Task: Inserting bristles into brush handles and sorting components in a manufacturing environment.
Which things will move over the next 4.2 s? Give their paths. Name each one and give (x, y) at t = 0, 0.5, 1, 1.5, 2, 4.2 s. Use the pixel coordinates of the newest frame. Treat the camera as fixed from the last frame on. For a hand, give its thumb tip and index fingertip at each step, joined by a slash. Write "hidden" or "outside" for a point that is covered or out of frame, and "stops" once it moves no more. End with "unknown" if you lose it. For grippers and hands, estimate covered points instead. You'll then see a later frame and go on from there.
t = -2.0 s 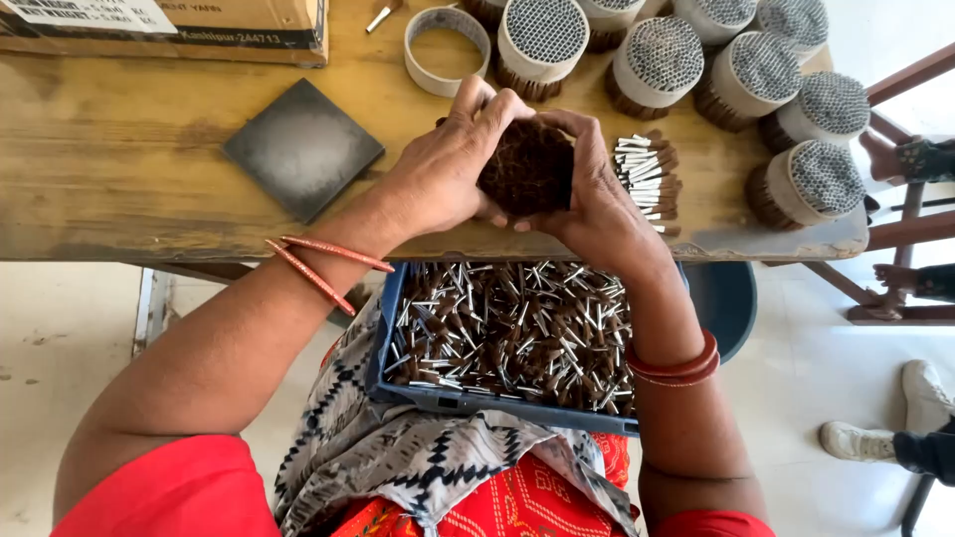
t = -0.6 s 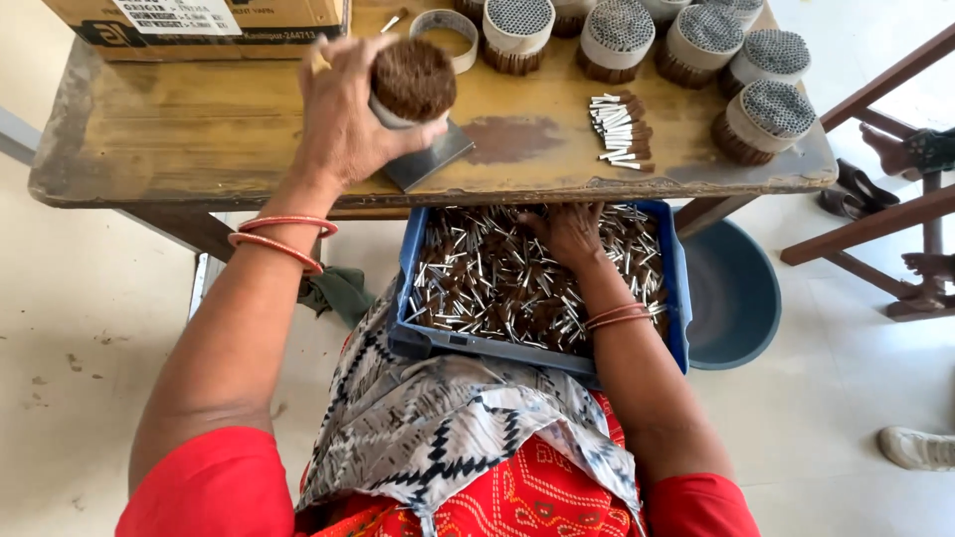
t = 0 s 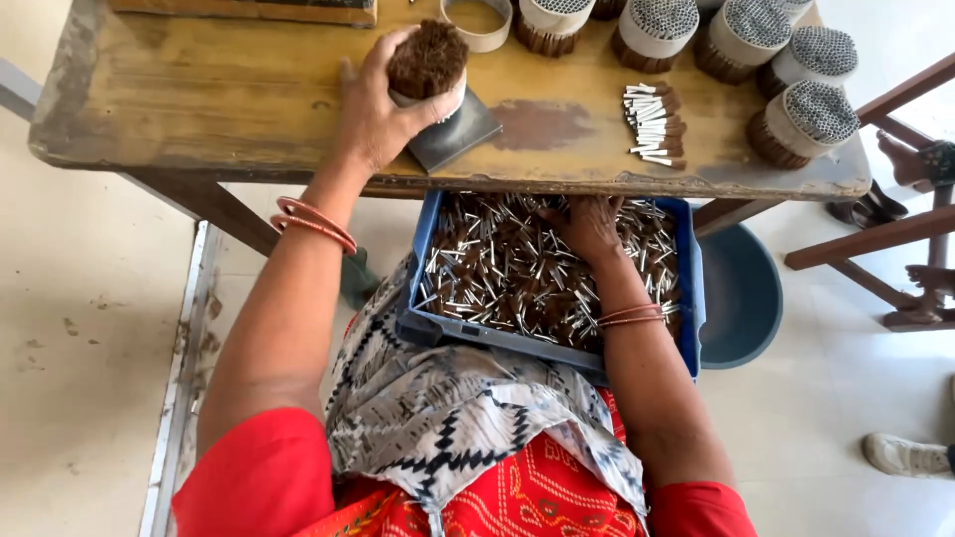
bundle of brown brush heads in a white ring: (428, 66) (468, 74) (429, 38) (446, 90) hidden hidden
left hand: (458, 111)/(419, 34) (492, 140)/(465, 20) (467, 84)/outside (470, 147)/(445, 37) unknown

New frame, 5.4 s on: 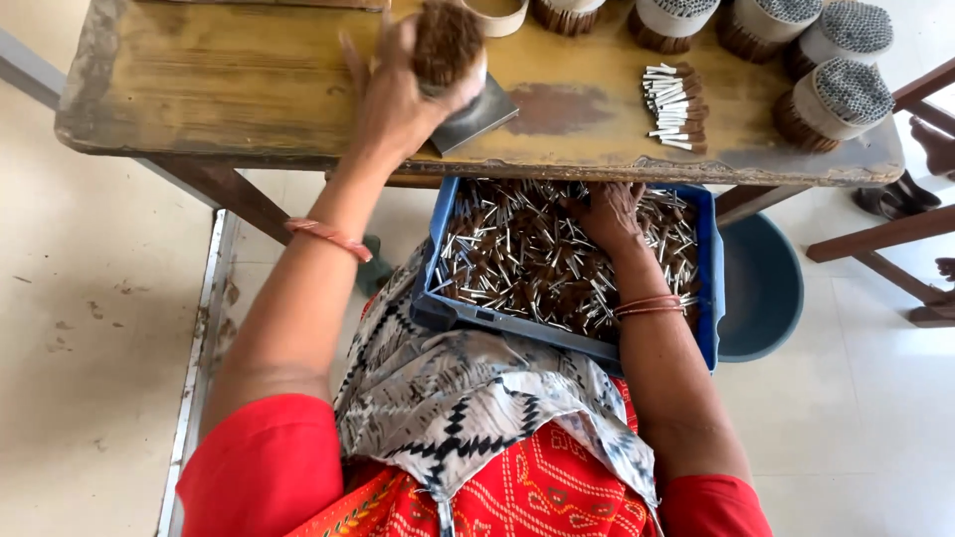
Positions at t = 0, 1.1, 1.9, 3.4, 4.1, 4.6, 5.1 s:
bundle of brown brush heads in a white ring: (449, 51) hidden (463, 59) (448, 54) (457, 56) (445, 52) outside

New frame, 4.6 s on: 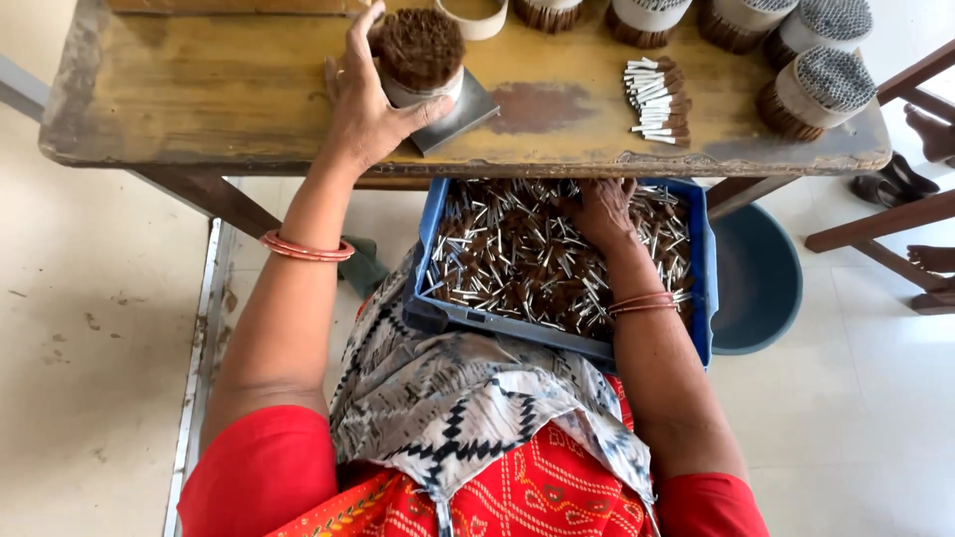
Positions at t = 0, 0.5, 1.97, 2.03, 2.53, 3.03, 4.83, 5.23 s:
bundle of brown brush heads in a white ring: (419, 55) (355, 5) (425, 52) (410, 49) (419, 27) (433, 62) (418, 38) (423, 70)
left hand: (452, 110)/(377, 13) (412, 51)/(390, 4) (467, 92)/outside (452, 91)/(388, 3) (462, 91)/outside (458, 92)/(396, 13) (450, 86)/outside (457, 129)/(400, 31)

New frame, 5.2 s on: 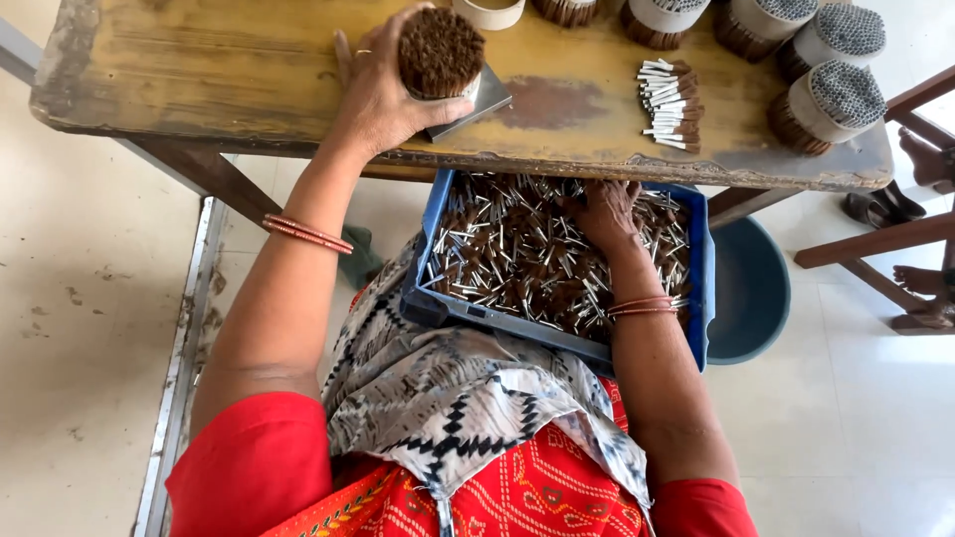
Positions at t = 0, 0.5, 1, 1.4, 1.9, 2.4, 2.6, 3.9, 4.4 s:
bundle of brown brush heads in a white ring: (442, 57) (445, 42) (435, 16) (449, 55) (443, 35) (448, 16) (442, 34) (431, 16) (460, 65)
left hand: (471, 120)/(421, 16) (471, 100)/outside (464, 35)/outside (479, 107)/(424, 0) (471, 85)/outside (474, 46)/outside (474, 77)/outside (476, 92)/outside (489, 121)/(446, 17)

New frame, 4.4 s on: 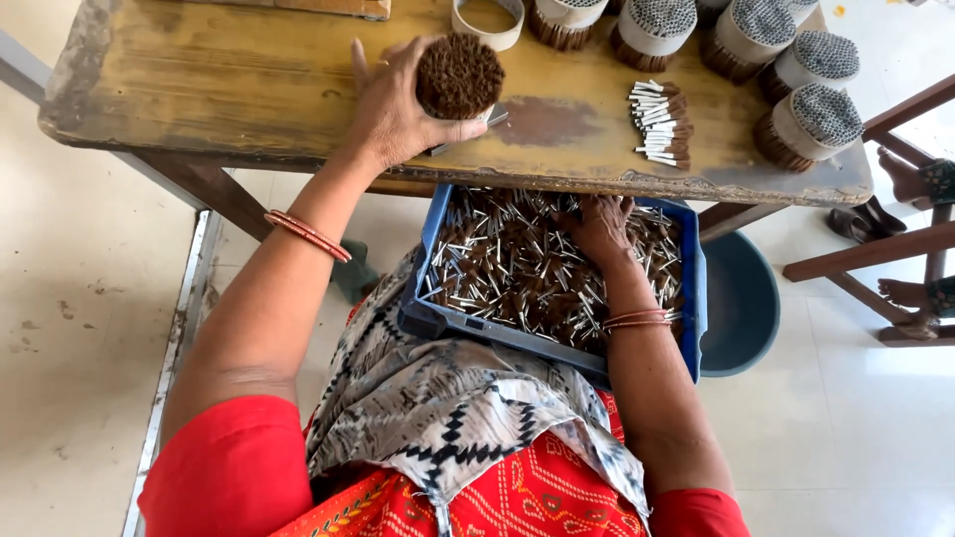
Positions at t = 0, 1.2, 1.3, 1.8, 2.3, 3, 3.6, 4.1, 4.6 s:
bundle of brown brush heads in a white ring: (458, 79) (450, 73) (455, 72) (446, 51) (442, 41) (450, 34) (539, 166) (545, 127) outside
left hand: (486, 134)/(445, 33) (480, 125)/(415, 26) (486, 128)/(433, 37) (475, 102)/(410, 13) (467, 35)/(441, 35) (491, 78)/outside (520, 145)/(542, 132) (548, 106)/(556, 80) outside
right hand: (556, 216)/(579, 175) (556, 215)/(579, 172) (556, 216)/(578, 173) (556, 214)/(579, 171) (553, 218)/(577, 175) (532, 228)/(545, 175) (534, 229)/(596, 144) (541, 220)/(563, 170) (581, 177)/(593, 136)

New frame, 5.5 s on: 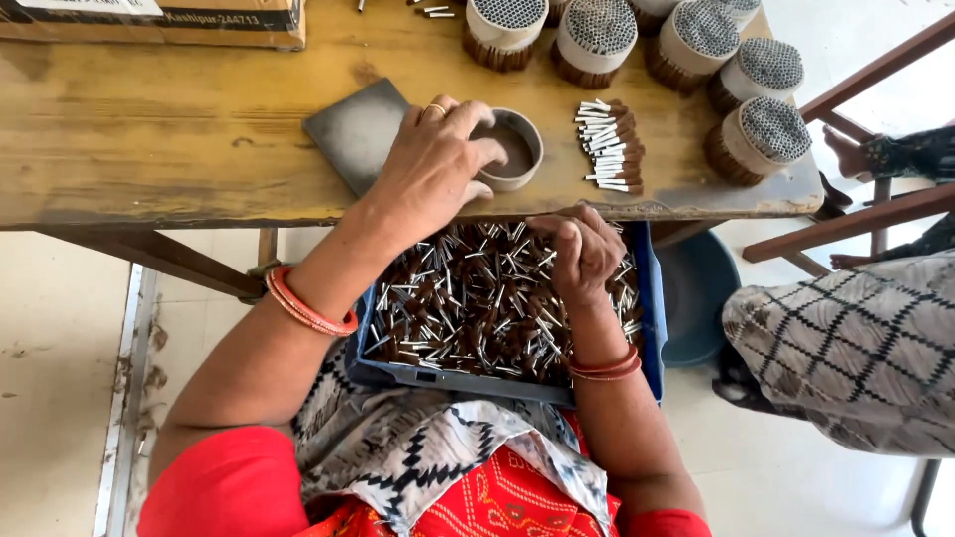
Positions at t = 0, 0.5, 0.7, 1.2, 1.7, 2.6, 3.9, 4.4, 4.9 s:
left hand: (488, 199)/(497, 168) (531, 229)/(609, 240) (508, 215)/(603, 230) (525, 227)/(592, 252) (560, 274)/(527, 214) (542, 255)/(541, 221) (520, 238)/(519, 212) (523, 231)/(527, 217) (515, 227)/(524, 222)
right hand: (569, 220)/(541, 215) (586, 259)/(567, 266) (586, 270)/(560, 271) (575, 275)/(571, 253) (561, 326)/(569, 319) (550, 314)/(554, 289) (575, 329)/(577, 312) (580, 321)/(586, 295) (597, 316)/(604, 301)

